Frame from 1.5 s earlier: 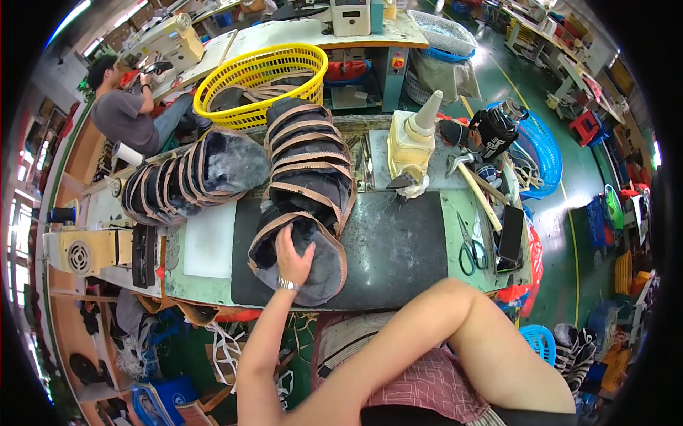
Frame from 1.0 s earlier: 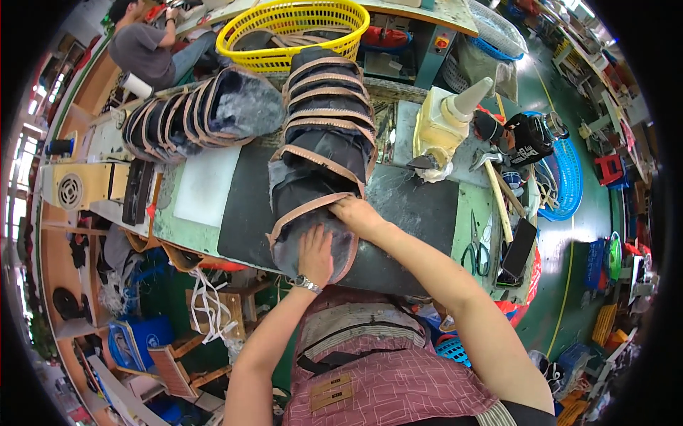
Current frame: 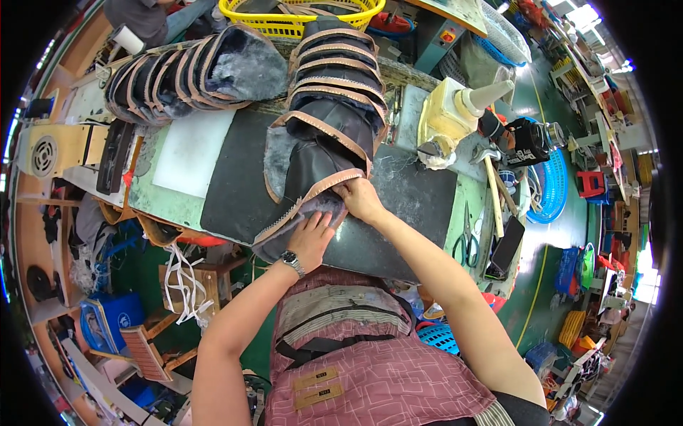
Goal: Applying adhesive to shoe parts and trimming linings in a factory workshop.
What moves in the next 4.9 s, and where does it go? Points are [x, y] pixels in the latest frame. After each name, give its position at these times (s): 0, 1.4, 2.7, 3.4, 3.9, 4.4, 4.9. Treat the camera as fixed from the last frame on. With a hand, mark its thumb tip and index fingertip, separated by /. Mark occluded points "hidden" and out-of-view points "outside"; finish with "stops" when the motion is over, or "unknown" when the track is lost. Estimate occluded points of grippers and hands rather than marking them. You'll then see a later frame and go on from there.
black boot upper with gray lining: [312, 200] [307, 215] [300, 209] [321, 240] [348, 263] [354, 262] [355, 258]
left hand: [323, 243]/[330, 231] [297, 218]/[295, 215] [320, 227]/[299, 200] [293, 254]/[273, 231] [313, 238]/[312, 236] [363, 224]/[367, 206] [329, 223]/[347, 202]
right hand: [336, 189]/[340, 188] [338, 248]/[328, 240] [331, 245]/[329, 233] [312, 298]/[310, 279] [353, 229]/[345, 217] [368, 253]/[377, 226] [364, 237]/[370, 215]

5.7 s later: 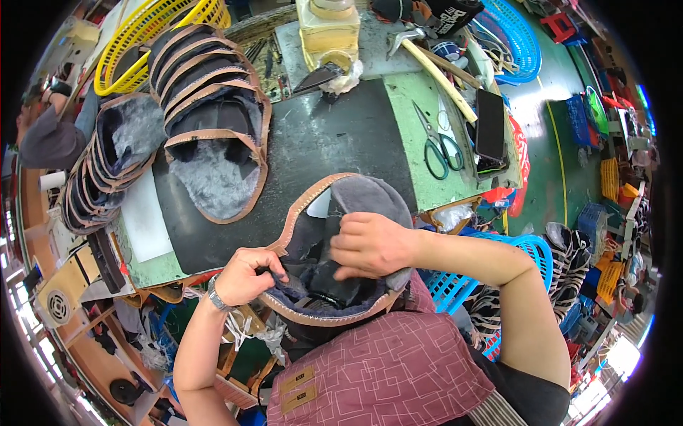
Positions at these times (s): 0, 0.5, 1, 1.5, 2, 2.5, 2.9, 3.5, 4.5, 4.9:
black boot upper with gray lining: [333, 250] [362, 250] [373, 257] [375, 264] [357, 272] [358, 285] [343, 282] [364, 292] [359, 276] [352, 276]
green-handled scissors: [437, 143] [437, 143] [437, 143] [453, 146] [413, 237] [382, 252] [370, 299] [370, 264] [392, 269] [378, 276]
left hand: [273, 280]/[279, 278] [325, 263]/[313, 210] [330, 254]/[325, 244] [342, 259]/[333, 249] [323, 275]/[312, 265] [329, 272]/[336, 242] [331, 262]/[334, 255] [352, 284]/[357, 266] [315, 269]/[321, 250] [306, 276]/[316, 256]
right hand: [341, 269]/[336, 254] [355, 253]/[358, 248] [427, 169]/[435, 154] [434, 170]/[453, 130] [444, 226]/[422, 202] [390, 232]/[380, 210] [382, 278]/[371, 273] [386, 286]/[396, 255] [414, 277]/[414, 246] [403, 284]/[404, 256]

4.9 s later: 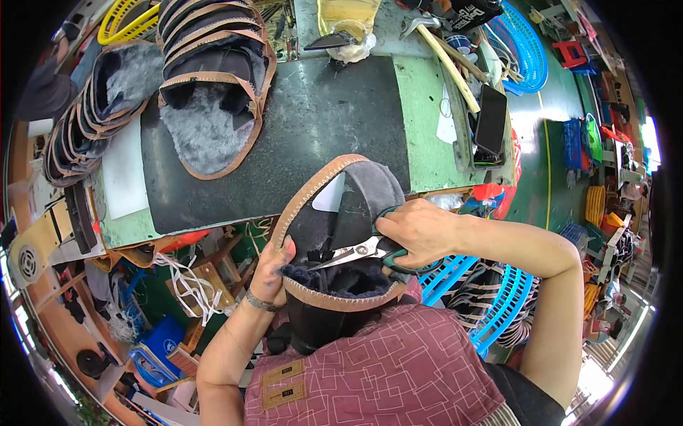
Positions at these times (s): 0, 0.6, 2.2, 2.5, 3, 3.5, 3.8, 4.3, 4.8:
black boot upper with gray lining: [339, 245] [337, 247] [329, 253] [300, 169] [256, 179] [254, 177] stops
green-handled scissors: [366, 249] [365, 255] [420, 136] stops
left hand: [290, 239]/[302, 221] [284, 246]/[293, 222] [290, 236]/[270, 229] [273, 119]/[266, 107] [305, 225]/[310, 203] [282, 197]/[268, 189] [272, 199]/[258, 190] [296, 212]/[277, 184] [299, 193]/[284, 173]
right hand: [392, 261]/[395, 231] [385, 272]/[401, 242] [348, 194]/[300, 149] [324, 163]/[322, 152] [291, 185]/[275, 179] [294, 168]/[283, 155] [275, 188]/[285, 174] [302, 170]/[292, 162] [302, 175]/[289, 166]

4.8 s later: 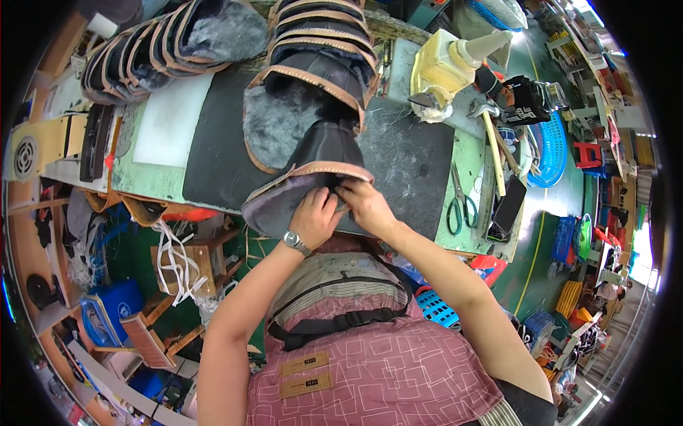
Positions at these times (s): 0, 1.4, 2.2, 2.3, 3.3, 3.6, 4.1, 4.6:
black boot upper with gray lining: [309, 183] [317, 192] [323, 191] [325, 189] [335, 194] [335, 181] [331, 190] [338, 186]
black glue brush: [424, 99] [360, 235] [405, 204] [400, 204] [449, 85] [449, 85] [449, 85] [456, 92]
left hand: [342, 216]/[337, 194] [351, 186]/[339, 175] [347, 187]/[353, 177] [350, 179]/[357, 172] [293, 161]/[311, 127] [331, 218]/[318, 199] [325, 220]/[324, 206] [327, 206]/[324, 204]
right hand: [351, 201]/[343, 190] [347, 232]/[362, 227] [395, 203]/[402, 203] [384, 205]/[394, 202] [441, 120]/[456, 105] [351, 208]/[344, 200] [347, 233]/[344, 219] [456, 83]/[463, 91]

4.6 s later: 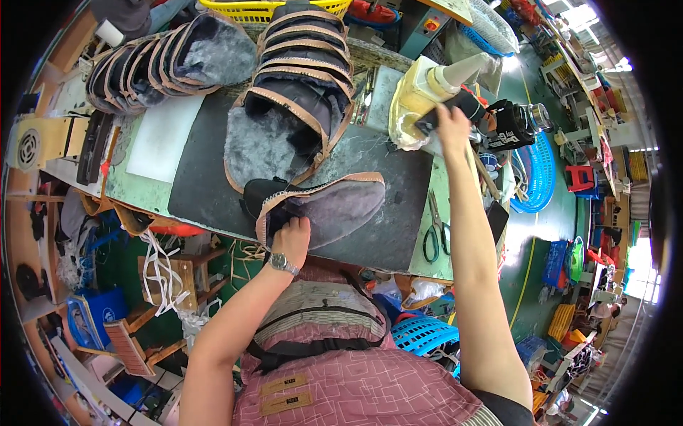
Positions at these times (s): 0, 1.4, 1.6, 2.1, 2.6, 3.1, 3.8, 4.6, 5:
black boot upper with gray lining: [317, 210] [230, 190] [154, 159] [127, 163] stops
black boot upper with fluffy gray lining: [275, 130] [281, 132] [275, 154] [276, 198] [282, 206] [287, 197] [283, 200] [296, 201] [295, 207]
black glue brush: [435, 117] [306, 108] [317, 133] [345, 204] [319, 183] [331, 210] [421, 123] [408, 200] [337, 234]
left hand: [303, 228]/[300, 226] [154, 173]/[157, 149] [133, 157]/[125, 135] [293, 222]/[286, 217] [278, 208]/[274, 210] [317, 236]/[315, 215] [311, 225]/[314, 209] [327, 211]/[326, 205] [325, 206]/[320, 199]
right hand: [436, 108]/[443, 116] [306, 111]/[318, 100] [310, 122]/[313, 115] [316, 220]/[311, 205] [321, 193]/[331, 191] [341, 220]/[328, 206] [421, 122]/[424, 125] [413, 195]/[409, 198] [323, 235]/[335, 232]

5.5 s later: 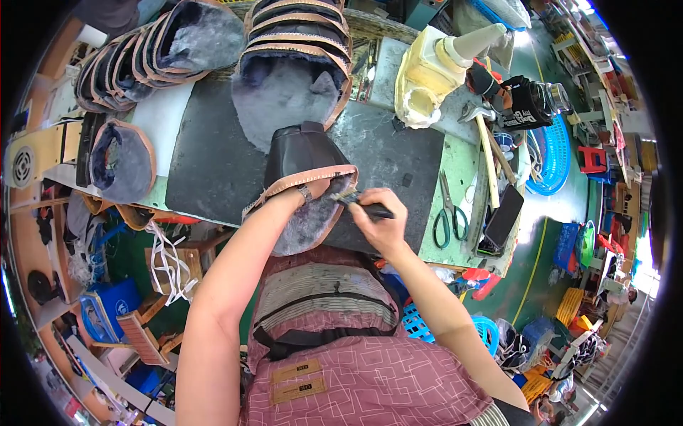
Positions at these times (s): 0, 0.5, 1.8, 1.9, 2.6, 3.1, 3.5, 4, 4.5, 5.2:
black boot upper with fluffy gray lining: [304, 186] [298, 192] [317, 183] [300, 203] [313, 195] [321, 190] [316, 194] [233, 216] [162, 202] [218, 246]
black glue brush: [365, 207] [429, 170] [440, 87] [440, 87] [461, 124] [303, 232] [349, 256] [420, 97] hidden hidden
left hand: [335, 176]/[341, 173] [336, 228]/[350, 212] [291, 203]/[284, 205] [295, 206]/[290, 197] [292, 196]/[288, 188] [302, 200]/[298, 189] [310, 227]/[310, 211] [188, 186]/[186, 172] [116, 206]/[108, 179] [162, 198]/[161, 194]
right hand: [350, 206]/[363, 202] [425, 167]/[428, 171] [312, 231]/[309, 211] [317, 234]/[313, 215] [470, 117]/[468, 120] [330, 235]/[321, 230] [398, 198]/[400, 204] [445, 93]/[459, 83] [261, 140]/[284, 93] [211, 175]/[210, 156]

